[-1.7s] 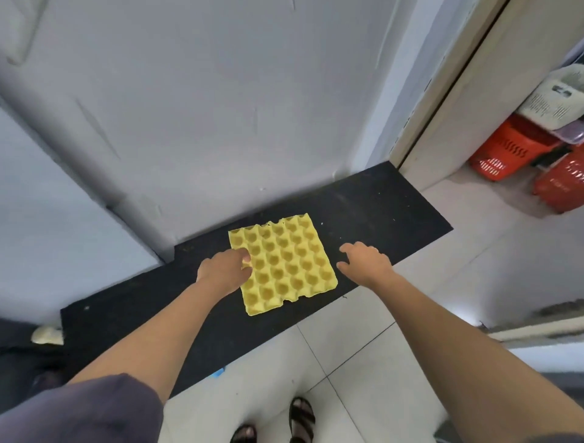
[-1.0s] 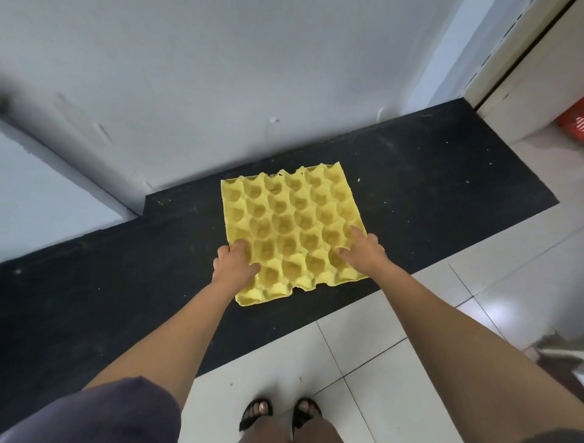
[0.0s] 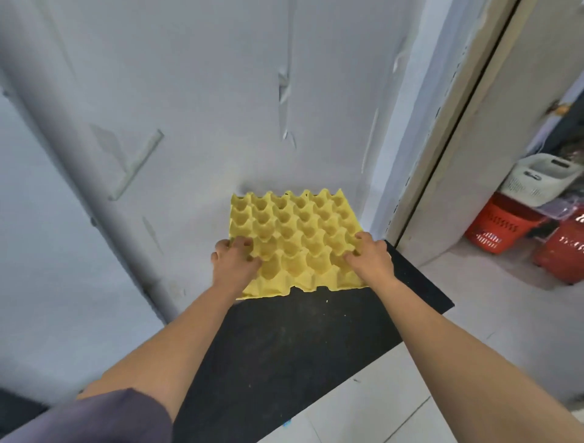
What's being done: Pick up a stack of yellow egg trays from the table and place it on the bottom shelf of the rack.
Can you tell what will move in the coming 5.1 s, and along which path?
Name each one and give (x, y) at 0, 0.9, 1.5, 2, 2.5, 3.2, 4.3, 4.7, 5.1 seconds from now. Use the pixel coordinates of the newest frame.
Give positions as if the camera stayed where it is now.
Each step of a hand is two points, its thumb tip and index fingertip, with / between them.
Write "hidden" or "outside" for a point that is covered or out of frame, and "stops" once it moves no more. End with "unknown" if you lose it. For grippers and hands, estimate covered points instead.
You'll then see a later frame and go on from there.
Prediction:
yellow egg tray: (297, 239) (132, 358) hidden hidden hidden hidden hidden hidden hidden
left hand: (259, 257)/(249, 241) outside unknown
right hand: (345, 251)/(357, 234) (252, 312)/(261, 287) unknown

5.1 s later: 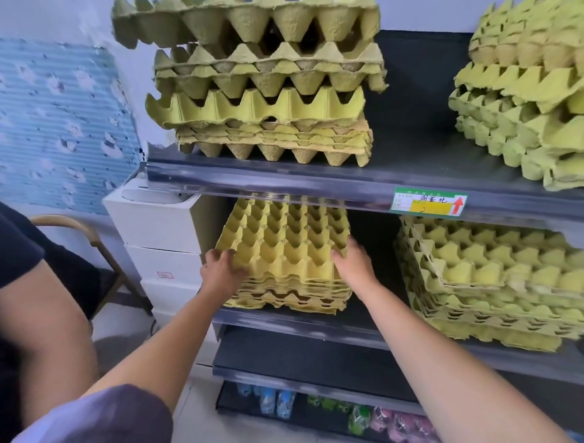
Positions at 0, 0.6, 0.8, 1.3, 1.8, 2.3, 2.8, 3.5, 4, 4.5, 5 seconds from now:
yellow egg tray: (287, 237) (287, 237) (285, 233) (284, 236) (288, 236) (306, 235) (299, 237) (285, 241) (294, 234) (295, 229) (287, 238)
stack of yellow and tan egg trays: (287, 289) (289, 288) (287, 282) (285, 286) (287, 283) (306, 270) (299, 270) (293, 287) (297, 274) (293, 270) (282, 288)
left hand: (246, 265)/(232, 250) (244, 254)/(217, 249) (240, 254)/(216, 246) (241, 244)/(212, 241) (235, 243)/(218, 245) (250, 231)/(217, 223) (292, 259)/(264, 265) (255, 280)/(237, 274) (247, 261)/(235, 255) (248, 251)/(229, 241) (230, 271)/(220, 264)
right hand: (331, 249)/(347, 234) (342, 263)/(338, 256) (342, 257)/(338, 247) (331, 255)/(335, 255) (340, 265)/(338, 262) (352, 271)/(346, 263) (303, 273)/(329, 274) (333, 249)/(348, 268) (332, 254)/(358, 265) (315, 260)/(359, 287) (300, 270)/(338, 294)

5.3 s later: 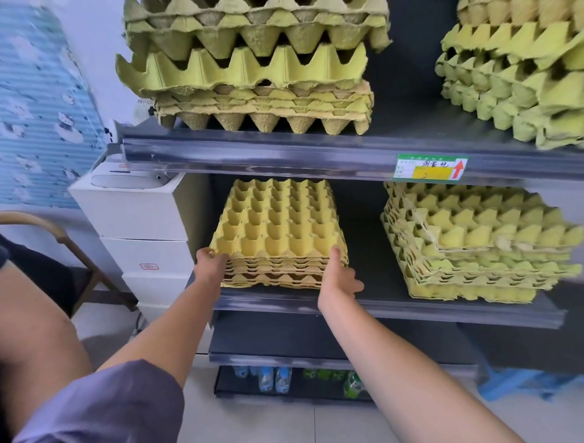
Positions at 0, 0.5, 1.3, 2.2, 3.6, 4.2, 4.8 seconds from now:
yellow egg tray: (279, 217) (280, 220) (282, 206) (269, 213) (287, 217) (283, 227) (285, 226)
stack of yellow and tan egg trays: (276, 268) (279, 276) (282, 253) (271, 262) (279, 275) (284, 288) (300, 280)
left hand: (224, 256)/(209, 251) (225, 256)/(214, 259) (223, 232)/(215, 229) (214, 241)/(209, 243) (250, 230)/(223, 235) (254, 255)/(238, 254) (281, 264)/(247, 269)
right hand: (336, 246)/(342, 272) (321, 246)/(334, 255) (336, 242)/(333, 237) (317, 239)/(317, 238) (308, 255)/(309, 258) (309, 247)/(338, 256) (339, 221)/(359, 234)

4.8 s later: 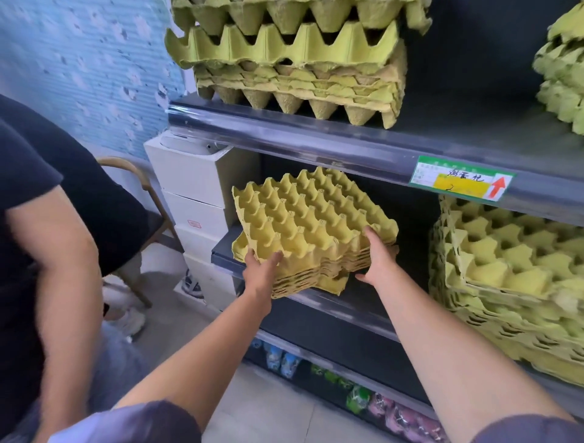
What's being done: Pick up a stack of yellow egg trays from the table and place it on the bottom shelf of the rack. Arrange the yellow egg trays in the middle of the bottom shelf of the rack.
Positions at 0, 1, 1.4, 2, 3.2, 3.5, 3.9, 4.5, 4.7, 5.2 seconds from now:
yellow egg tray: (310, 216) (317, 201) (307, 203) (305, 209) (295, 210) stops
stack of yellow and tan egg trays: (312, 272) (297, 247) (288, 248) (291, 257) (276, 253) stops
stack of yellow egg trays: (520, 265) (520, 265) (520, 265) (520, 265) (520, 265) (543, 263) (524, 261) (516, 256) (523, 249) (513, 258)
left hand: (284, 247)/(260, 246) (247, 210)/(248, 207) (240, 211)/(244, 210) (269, 217)/(264, 214) (466, 266)/(472, 253) (568, 314)/(569, 295) (566, 301)/(572, 273) (539, 281)/(557, 245) (563, 265)/(574, 228) (522, 296)/(542, 253)
right hand: (361, 222)/(386, 242) (346, 231)/(365, 256) (324, 231)/(346, 261) (325, 239)/(358, 241) (504, 283)/(503, 265) outside outside outside outside outside

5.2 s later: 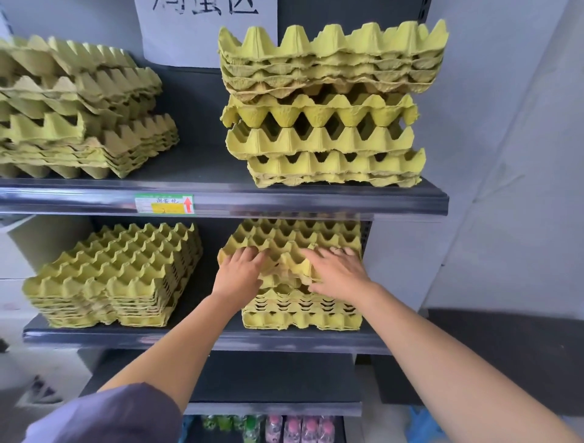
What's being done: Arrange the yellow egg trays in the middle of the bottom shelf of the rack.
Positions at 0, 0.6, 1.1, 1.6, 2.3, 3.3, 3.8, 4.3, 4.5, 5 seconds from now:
stack of yellow egg trays: (294, 252) (292, 252) (295, 257) (295, 256) (298, 259) (304, 258) (303, 258) (305, 252) (304, 251) (301, 258)
left hand: (262, 275)/(268, 242) (262, 267)/(282, 244) (264, 280)/(285, 256) (270, 268)/(267, 251) (267, 281)/(267, 253) (271, 287)/(273, 264) (273, 291)/(270, 266) (267, 278)/(269, 255) (259, 288)/(259, 258) (320, 285)/(296, 292)
right hand: (309, 284)/(301, 247) (325, 270)/(321, 246) (325, 280)/(323, 260) (343, 265)/(355, 256) (319, 285)/(325, 260) (338, 293)/(340, 272) (337, 297)/(338, 272) (341, 298)/(346, 278) (322, 300)/(330, 284) (360, 274)/(364, 263)

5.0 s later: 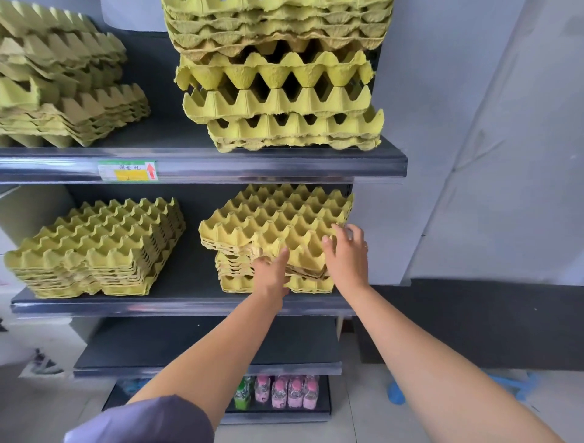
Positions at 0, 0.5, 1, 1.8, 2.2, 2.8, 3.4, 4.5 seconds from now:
stack of yellow egg trays: (278, 228) (281, 222) (265, 219) (269, 211) (277, 221) (275, 226) stops
left hand: (287, 248)/(267, 257) (301, 242)/(265, 250) (239, 236)/(215, 230) (218, 209)/(212, 208) (230, 232)/(220, 222) (233, 233)/(221, 228) (252, 262)/(256, 239) (226, 233)/(212, 235)
right hand: (325, 237)/(332, 227) (339, 249)/(335, 222) (312, 248)/(299, 217) (275, 223)/(278, 224) (294, 249)/(289, 238) (288, 259)/(280, 235) (317, 259)/(323, 243) (323, 234)/(337, 241)

